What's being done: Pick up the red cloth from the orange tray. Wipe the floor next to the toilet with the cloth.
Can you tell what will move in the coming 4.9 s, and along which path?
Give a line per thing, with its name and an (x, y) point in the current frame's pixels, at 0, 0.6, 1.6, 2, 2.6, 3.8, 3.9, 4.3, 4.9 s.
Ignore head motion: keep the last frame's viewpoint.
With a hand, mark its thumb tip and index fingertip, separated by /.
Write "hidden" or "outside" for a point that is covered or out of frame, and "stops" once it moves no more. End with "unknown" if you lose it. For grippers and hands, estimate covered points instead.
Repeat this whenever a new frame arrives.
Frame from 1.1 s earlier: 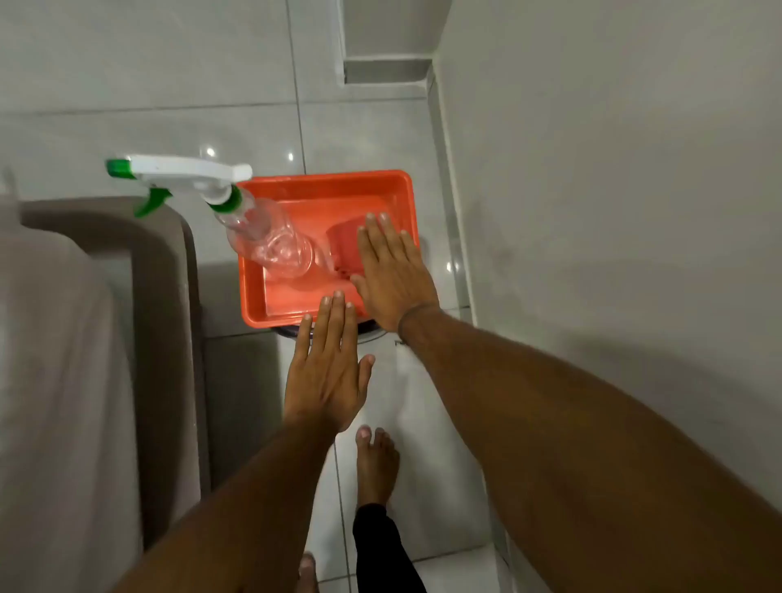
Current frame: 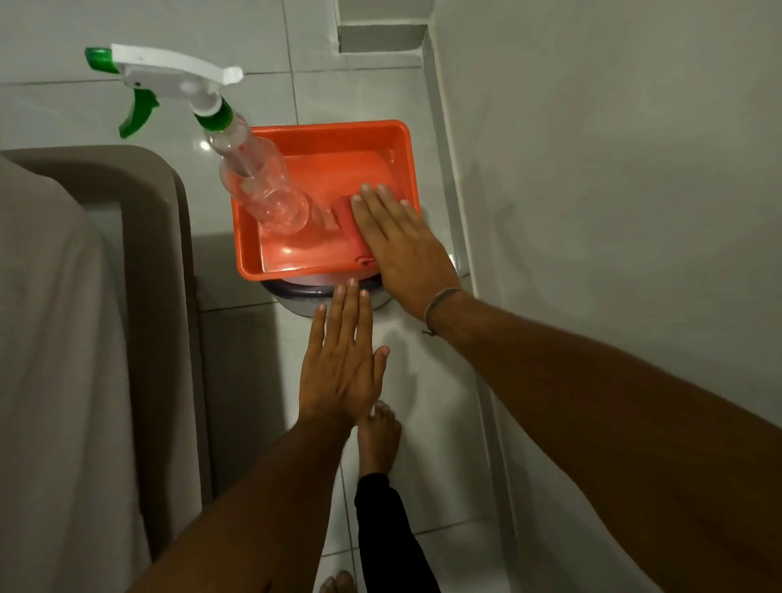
folded red cloth: (363, 227) (433, 439) (455, 383) (460, 400) (472, 477) (462, 416) (468, 452) (465, 430) (471, 468)
left hand: (382, 348)/(356, 299) (419, 520)/(400, 476) (411, 465)/(398, 434) stops
right hand: (375, 256)/(367, 205) (434, 463)/(433, 425) (443, 396)/(452, 370) (445, 415)/(459, 391) (463, 483)/(471, 461) (451, 432)/(463, 408) (461, 458)/(468, 437) (452, 439)/(464, 416) (457, 472)/(467, 449)

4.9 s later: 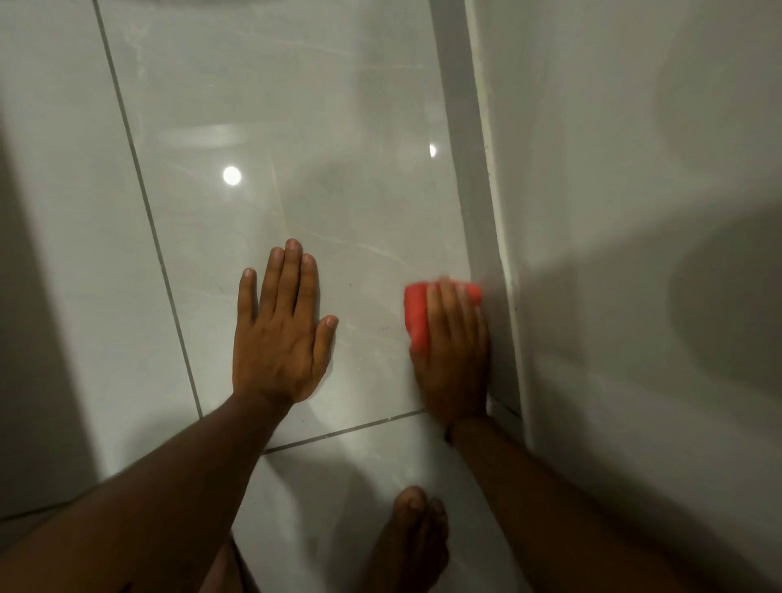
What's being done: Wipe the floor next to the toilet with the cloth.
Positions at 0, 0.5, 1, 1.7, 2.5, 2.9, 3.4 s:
folded red cloth: (442, 315) (441, 307) (437, 284) (445, 332) (424, 215) (439, 286) outside
right hand: (417, 324)/(434, 284) (418, 314)/(434, 270) (419, 303)/(430, 257) (423, 338)/(436, 295) (394, 232)/(418, 179) (426, 307)/(423, 268) outside

